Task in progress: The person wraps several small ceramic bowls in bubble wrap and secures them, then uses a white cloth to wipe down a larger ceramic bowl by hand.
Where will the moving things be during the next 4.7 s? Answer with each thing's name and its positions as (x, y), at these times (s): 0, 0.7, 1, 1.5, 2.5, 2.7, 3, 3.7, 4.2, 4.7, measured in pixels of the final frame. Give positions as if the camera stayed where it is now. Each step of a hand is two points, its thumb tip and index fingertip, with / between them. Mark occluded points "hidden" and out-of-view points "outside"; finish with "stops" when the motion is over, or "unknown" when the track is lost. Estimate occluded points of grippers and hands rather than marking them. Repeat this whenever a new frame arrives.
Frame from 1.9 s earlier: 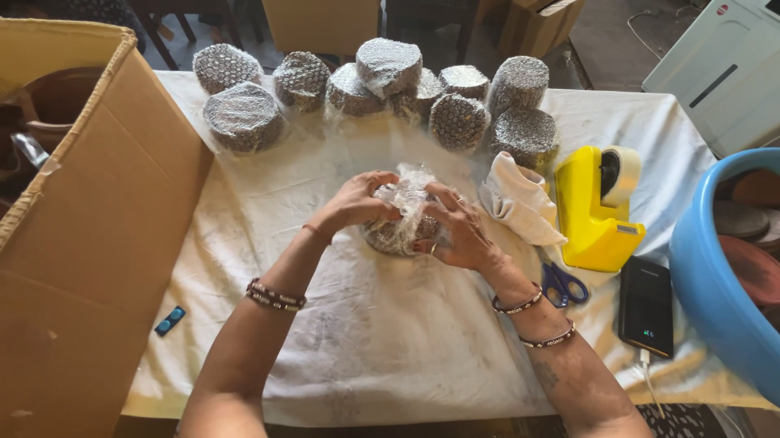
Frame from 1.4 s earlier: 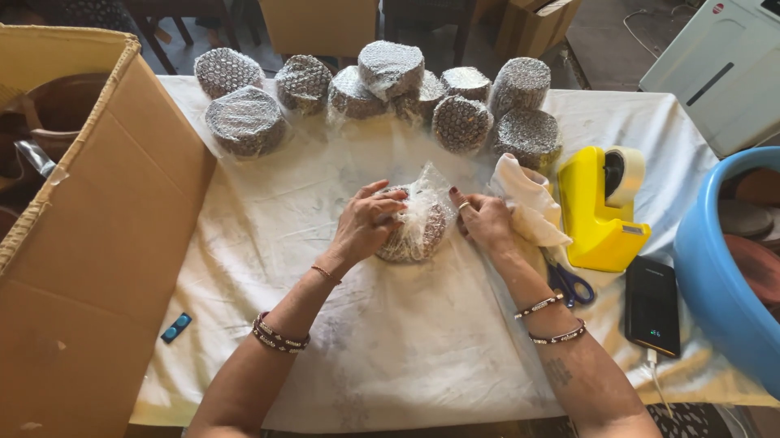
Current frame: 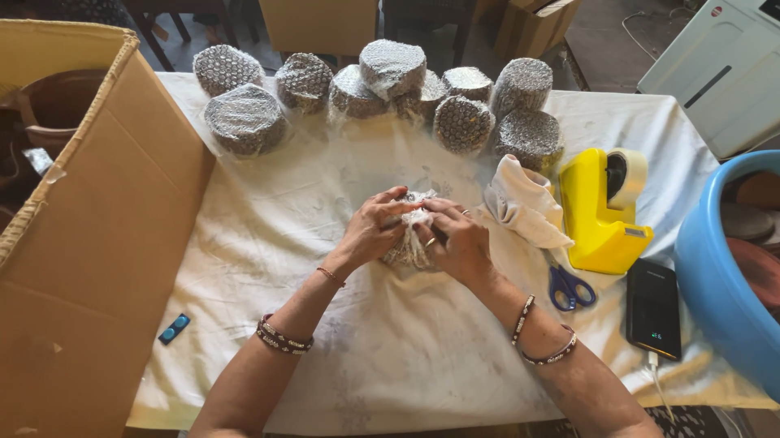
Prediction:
left hand: (403, 226)/(419, 204) (420, 229)/(419, 214) (415, 229)/(418, 214) (421, 228)/(409, 201) (424, 239)/(413, 201) (426, 241)/(412, 197) (427, 239)/(408, 193) (389, 231)/(405, 195) (419, 236)/(404, 189) (415, 227)/(395, 180)
right hand: (421, 227)/(425, 217) (438, 223)/(431, 213) (433, 224)/(427, 214) (433, 222)/(428, 213) (442, 209)/(441, 185) (433, 221)/(430, 196) (433, 231)/(432, 191) (434, 230)/(428, 198) (431, 230)/(430, 197) (424, 224)/(437, 191)

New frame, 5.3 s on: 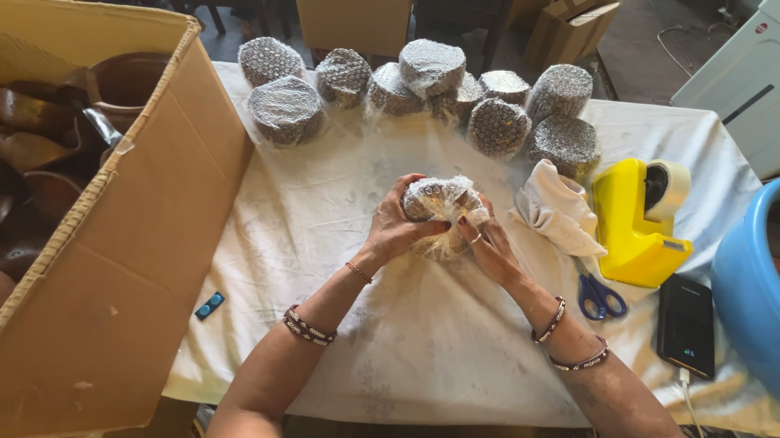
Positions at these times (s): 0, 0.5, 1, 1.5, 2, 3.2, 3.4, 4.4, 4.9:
strip of clear tape: hidden hidden hidden hidden (649, 231) (660, 258) (658, 259) (464, 206) (450, 209)
right hand: (456, 220)/(469, 188) (459, 216)/(467, 193) (461, 218)/(472, 187) (576, 213)/(578, 197) (669, 227)/(676, 232) (669, 276)/(659, 281) (660, 271)/(648, 285) (472, 207)/(466, 223) (454, 211)/(456, 234)

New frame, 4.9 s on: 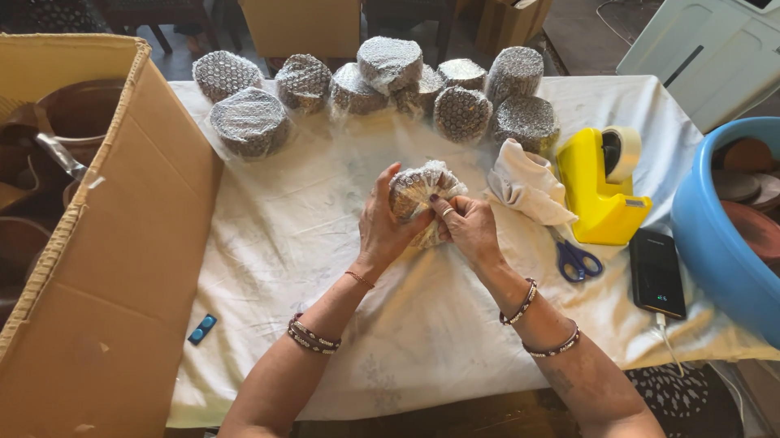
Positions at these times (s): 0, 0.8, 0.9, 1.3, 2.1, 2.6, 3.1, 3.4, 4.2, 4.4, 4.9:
bubble-wrapped ceramic bowl: (425, 202) (427, 199) (425, 199) (423, 197) (417, 198) (423, 202) (373, 158) (326, 147) (369, 165) (389, 180) (397, 179)
left hand: (432, 212)/(395, 165) (427, 211)/(427, 180) (425, 210)/(425, 179) (421, 208)/(421, 176) (415, 197)/(410, 173) (424, 242)/(411, 174) (368, 177)/(364, 156) (294, 158)/(319, 143) (315, 161)/(362, 154) (334, 165)/(382, 163) (349, 167)/(388, 170)
right hand: (435, 198)/(440, 220) (433, 194)/(437, 220) (432, 195)/(436, 223) (428, 198)/(434, 227) (427, 204)/(450, 227) (433, 200)/(453, 209) (451, 187)/(453, 199) (445, 193)/(448, 203) (434, 190)/(440, 194) (434, 162)/(429, 149) (437, 164)/(419, 163)

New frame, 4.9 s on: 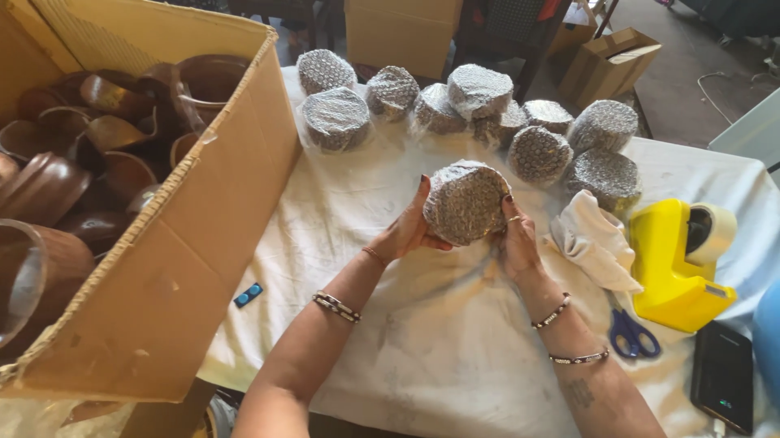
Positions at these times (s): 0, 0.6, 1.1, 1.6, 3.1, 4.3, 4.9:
bubble-wrapped ceramic bowl: (466, 203) (439, 183) (360, 114) (332, 84) (340, 90) stops
brown ceramic bowl: hidden hidden hidden hidden hidden (38, 73) (460, 212)
left hand: (424, 181)/(457, 192) (415, 182)/(425, 183) (345, 111)/(342, 113) (315, 74)/(315, 82) (445, 429)/(469, 384) (51, 172)/(50, 132) (439, 243)/(453, 234)
right hand: (509, 198)/(490, 193) (500, 197)/(480, 193) (477, 207)/(468, 204) (470, 212)/(463, 211) (469, 208)/(462, 209) (474, 210)/(467, 211) (542, 198)/(519, 195)

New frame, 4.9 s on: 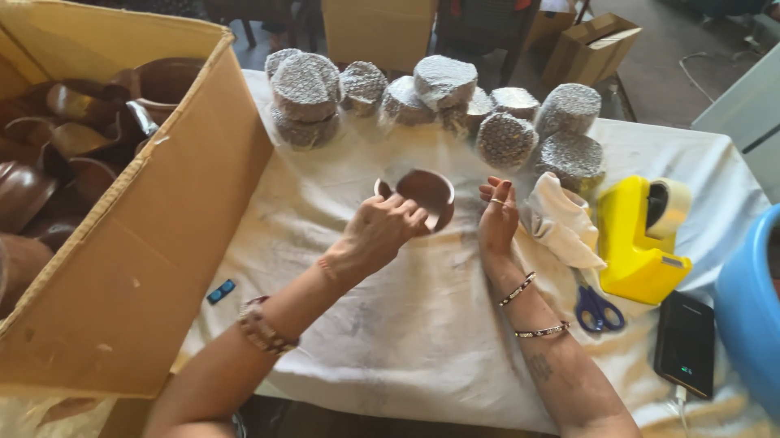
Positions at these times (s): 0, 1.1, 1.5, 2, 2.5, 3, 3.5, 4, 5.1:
brown ceramic bowl: (420, 201) (427, 187) (426, 232) (451, 231) (457, 227) (464, 223) (461, 223) hidden (463, 223)
white cloth: (563, 221) (564, 237) (457, 209) (479, 210) (485, 208) (493, 202) (485, 194) (483, 208) (489, 193)
left hand: (402, 233)/(415, 223) (433, 214)/(410, 209) (401, 191)/(438, 197) (423, 201)/(442, 216) (456, 254)/(453, 234) (465, 254)/(461, 235) (466, 251)/(461, 230) (453, 257)/(450, 235) (466, 252)/(462, 236)
right hand: (507, 183)/(487, 182) (544, 203)/(558, 193) (421, 237)/(418, 217) (495, 190)/(477, 183) (433, 234)/(435, 210) (502, 193)/(496, 180) (488, 191)/(485, 180) (430, 237)/(430, 213) (483, 196)/(484, 182)

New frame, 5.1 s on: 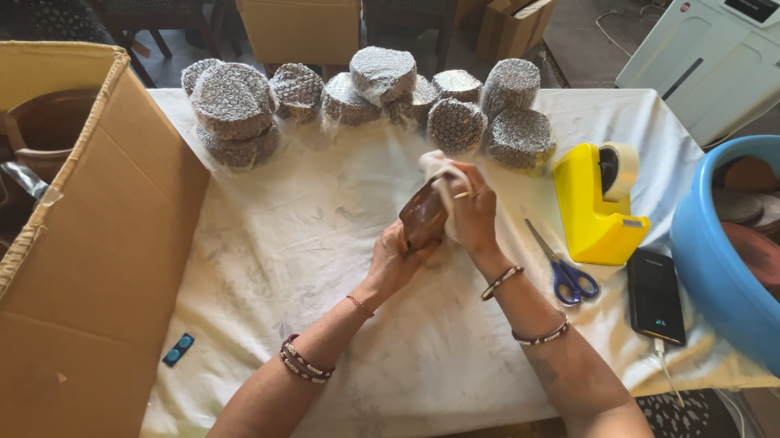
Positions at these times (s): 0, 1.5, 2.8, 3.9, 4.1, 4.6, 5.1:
brown ceramic bowl: (425, 214) (440, 226) (443, 217) (444, 221) (436, 229) (447, 222) (415, 236)
white cloth: (446, 181) (445, 184) (460, 184) (462, 191) (438, 185) (458, 184) (435, 207)
left hand: (434, 243)/(427, 227) (450, 263)/(436, 229) (447, 251)/(442, 236) (446, 259)/(438, 227) (442, 258)/(434, 235) (447, 264)/(442, 233) (439, 243)/(427, 217)
right hand: (440, 184)/(438, 170) (448, 191)/(451, 176) (466, 177)/(453, 171) (479, 173)/(459, 166) (452, 183)/(448, 171) (482, 172)/(457, 168) (412, 223)/(416, 201)

